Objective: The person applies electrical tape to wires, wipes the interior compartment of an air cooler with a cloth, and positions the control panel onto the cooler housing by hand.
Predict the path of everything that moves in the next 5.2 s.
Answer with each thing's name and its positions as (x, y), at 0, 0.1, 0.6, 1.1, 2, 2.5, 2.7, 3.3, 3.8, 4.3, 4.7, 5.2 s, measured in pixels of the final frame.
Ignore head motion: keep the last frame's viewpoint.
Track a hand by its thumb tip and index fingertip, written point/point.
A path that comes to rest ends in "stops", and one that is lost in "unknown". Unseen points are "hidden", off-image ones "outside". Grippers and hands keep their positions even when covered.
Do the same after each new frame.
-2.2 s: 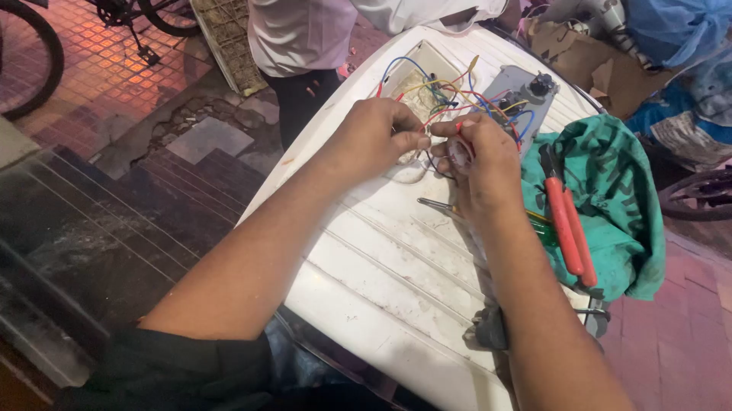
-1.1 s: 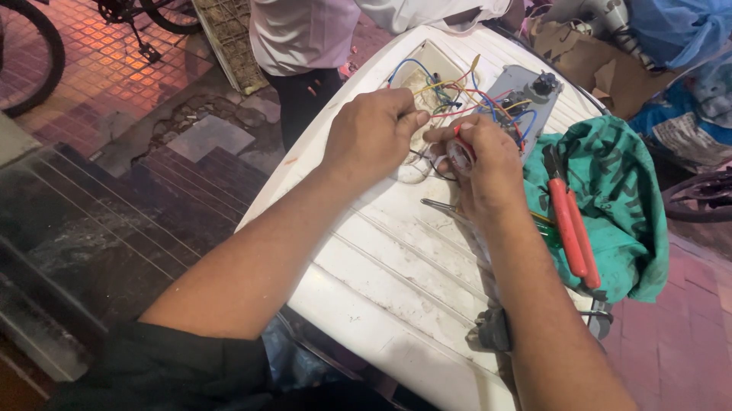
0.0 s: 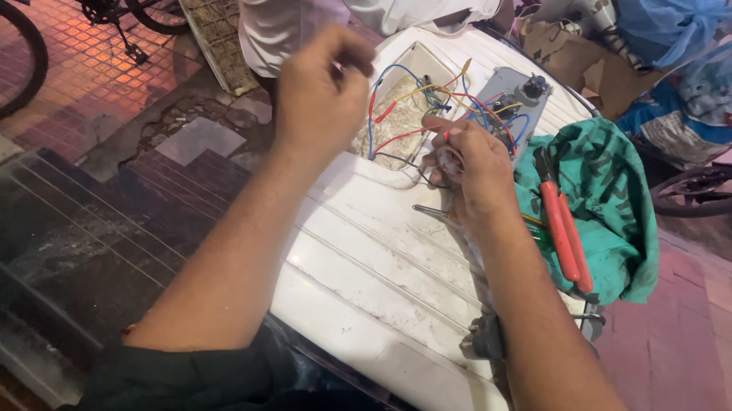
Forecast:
red electrical tape roll: (450, 154) (452, 153) (445, 142) (432, 129) (416, 140) (433, 137) (441, 140) (439, 115) (431, 110) (433, 122) (421, 143) (416, 136)
red wire: (416, 131) (420, 129) (413, 124) (414, 132) (423, 118) (414, 129) (416, 141) (422, 136) (441, 116) (428, 135) (430, 118) (432, 116)
left hand: (357, 67)/(366, 55) (396, 105)/(397, 89) (393, 136)/(397, 126) (399, 140)/(402, 110) (399, 134)/(398, 126) (405, 134)/(407, 127) (406, 145)/(412, 134) (418, 138)/(417, 131) (411, 130)/(406, 133) (416, 134)/(403, 140) (418, 132)/(401, 127) (401, 120)/(399, 123)
right hand: (454, 138)/(430, 125) (459, 133)/(435, 121) (446, 146)/(432, 131) (427, 130)/(429, 140) (435, 153)/(419, 151) (454, 132)/(438, 134) (463, 125)/(447, 126) (480, 108)/(453, 113) (458, 122)/(454, 129) (418, 156)/(423, 141) (422, 141)/(425, 142) (434, 128)/(425, 143)

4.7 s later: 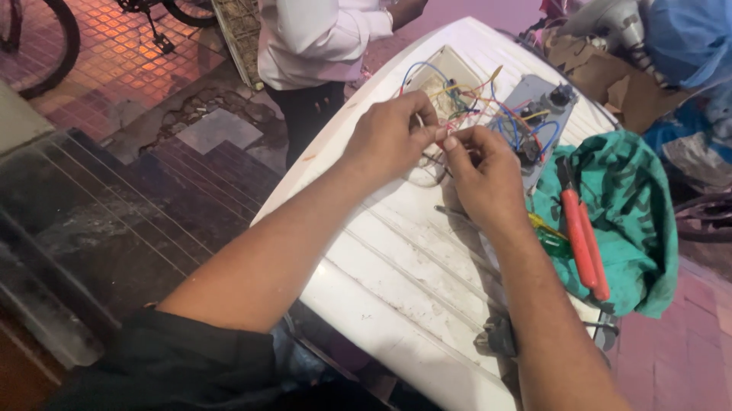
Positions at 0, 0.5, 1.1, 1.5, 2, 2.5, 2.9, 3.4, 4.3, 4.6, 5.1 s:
red electrical tape roll: (445, 143) (440, 136) (458, 143) (467, 131) (456, 103) (453, 115) (454, 116) (441, 134) (451, 142) (453, 141) (458, 115)
red wire: (455, 119) (458, 117) (434, 132) (458, 135) (442, 130) (442, 141) (441, 142) (454, 117) (456, 113) (455, 113) (436, 136)
left hand: (443, 132)/(426, 126) (427, 119)/(424, 122) (429, 123)/(426, 121) (436, 141)/(432, 131) (433, 129)/(425, 129) (433, 136)/(426, 139) (434, 136)/(423, 141) (438, 126)/(432, 119) (434, 124)/(431, 120) (428, 132)/(432, 122) (429, 141)/(429, 130)
right hand: (446, 141)/(448, 143) (459, 129)/(448, 143) (483, 132)/(463, 136) (501, 108)/(462, 127) (458, 149)/(458, 117) (443, 146)/(442, 122) (437, 144)/(439, 129) (447, 133)/(448, 142) (468, 123)/(452, 142) (472, 118)/(455, 143) (489, 114)/(467, 127)

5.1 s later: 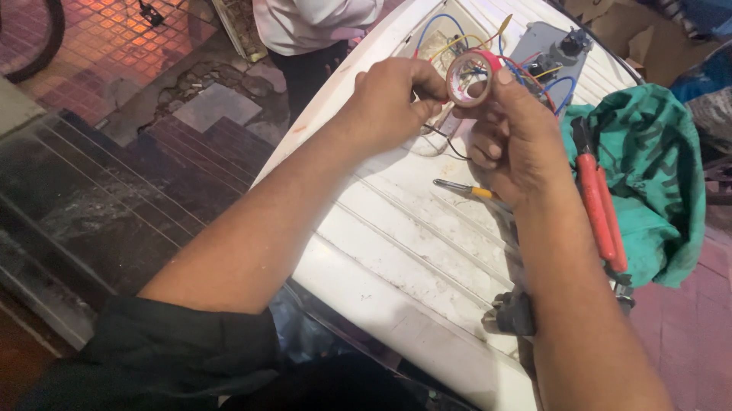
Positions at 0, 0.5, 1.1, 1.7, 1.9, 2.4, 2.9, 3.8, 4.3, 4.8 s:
red electrical tape roll: (472, 78) (469, 83) (464, 65) (449, 105) (449, 101) (474, 105) (466, 61) (451, 104) (477, 115) (488, 100)
red wire: (447, 104) (452, 105) (462, 94) (462, 84) (474, 85) (470, 73) (465, 90) (470, 95) (480, 81) (482, 74)
left hand: (440, 110)/(439, 98) (442, 108)/(435, 108) (438, 90)/(425, 95) (438, 83)/(436, 83) (438, 82)/(435, 84) (440, 87)/(443, 81) (450, 88)/(441, 93) (442, 90)/(439, 90) (446, 99)/(445, 93) (443, 104)/(455, 92)
right hand: (507, 74)/(482, 92) (499, 78)/(478, 71) (485, 87)/(492, 72) (479, 90)/(487, 83) (449, 109)/(443, 109) (506, 78)/(472, 92) (489, 99)/(478, 72) (451, 117)/(460, 117) (503, 91)/(478, 104) (517, 110)/(483, 91)

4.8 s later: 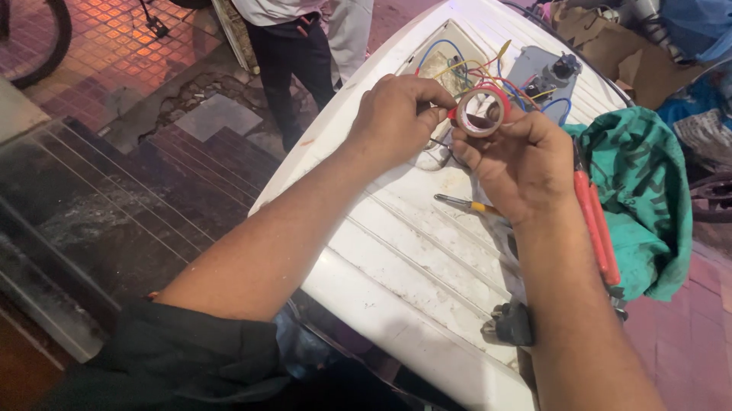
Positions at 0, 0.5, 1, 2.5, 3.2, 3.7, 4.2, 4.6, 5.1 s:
red electrical tape roll: (482, 112) (473, 85) (459, 97) (450, 88) (452, 87) (447, 112) (445, 123) (442, 127) (453, 134)
red wire: (476, 87) (456, 107) (464, 117) (464, 110) (465, 111) (459, 106) (455, 117) stops
left hand: (439, 114)/(451, 104) (453, 110)/(443, 110) (452, 113)/(432, 100) (438, 108)/(429, 50) (432, 103)/(445, 46) (447, 101)/(442, 85) (445, 118)/(453, 105) (432, 114)/(432, 89) (445, 116)/(458, 104)
right hand: (509, 122)/(477, 103) (501, 92)/(478, 106) (471, 113)/(484, 98) (471, 108)/(464, 112) (464, 110)/(462, 118) (471, 111)/(480, 102) (461, 120)/(461, 98) (466, 115)/(466, 113) (473, 111)/(471, 109)

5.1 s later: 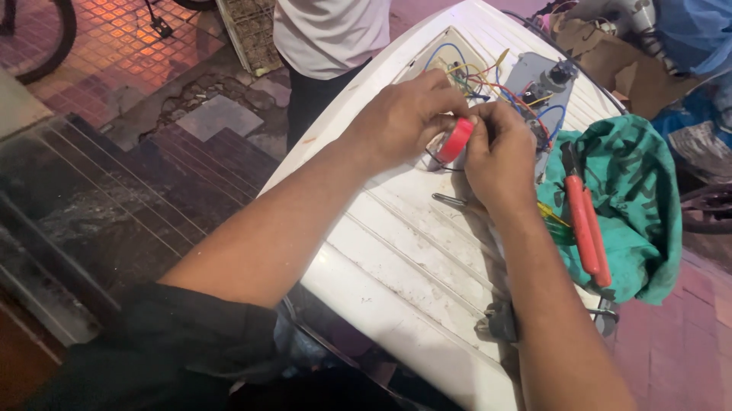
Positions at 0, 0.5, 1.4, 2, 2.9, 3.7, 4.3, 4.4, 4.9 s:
red electrical tape roll: (454, 140) (435, 106) (446, 115) (446, 127) (522, 125) (491, 135) (485, 139) (484, 140) (477, 138)
red wire: (455, 121) (454, 120) (458, 94) (458, 94) (465, 85) (453, 99) (447, 74) stops
black wire: (439, 163) (439, 163) (439, 163) (439, 163) (439, 163) (439, 163) (439, 163) (439, 163) (452, 139)
left hand: (447, 123)/(460, 111) (423, 100)/(418, 69) (442, 99)/(437, 100) (455, 106)/(446, 117) (447, 94)/(435, 99) (435, 111)/(426, 102) (425, 73)/(436, 57) (450, 117)/(452, 97) (435, 138)/(440, 129)
right hand: (474, 118)/(473, 116) (467, 120)/(465, 117) (448, 124)/(453, 118) (446, 136)/(456, 95) (529, 92)/(513, 102) (499, 113)/(486, 123) (493, 122)/(480, 127) (491, 121)/(477, 127) (484, 122)/(473, 128)

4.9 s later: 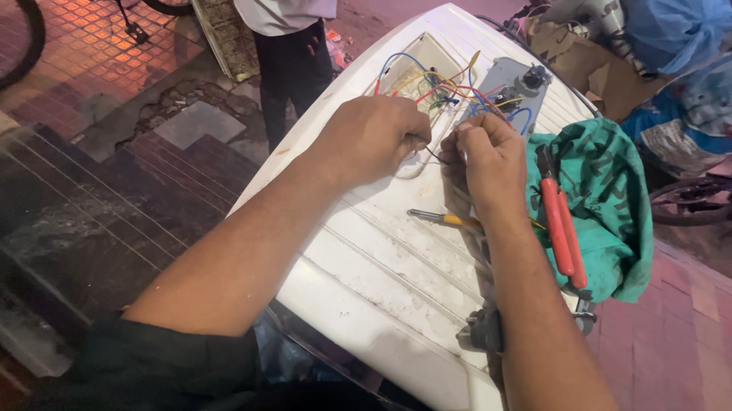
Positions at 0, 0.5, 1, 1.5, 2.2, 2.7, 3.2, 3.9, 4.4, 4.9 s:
red electrical tape roll: (461, 146) (471, 148) (489, 139) (430, 153) (425, 131) (457, 138) (446, 125) (447, 115) (436, 120) (432, 130)
black wire: (431, 152) (437, 152) (425, 137) (424, 116) (445, 118) (426, 140) (425, 144) (452, 147) (453, 141) (454, 121)
left hand: (419, 146)/(424, 137) (411, 139)/(414, 141) (405, 134)/(415, 108) (405, 123)/(405, 113) (410, 126)/(410, 117) (409, 136)/(422, 128) (414, 134)/(411, 128) (424, 134)/(415, 133) (427, 132)/(416, 127) (422, 115)/(417, 111)
right hand: (467, 130)/(456, 136) (478, 126)/(465, 134) (496, 134)/(475, 120) (403, 168)/(424, 128) (432, 140)/(432, 151) (482, 115)/(449, 127) (474, 129)/(445, 116) (467, 117)/(452, 127) (435, 142)/(438, 118) (439, 131)/(467, 117)

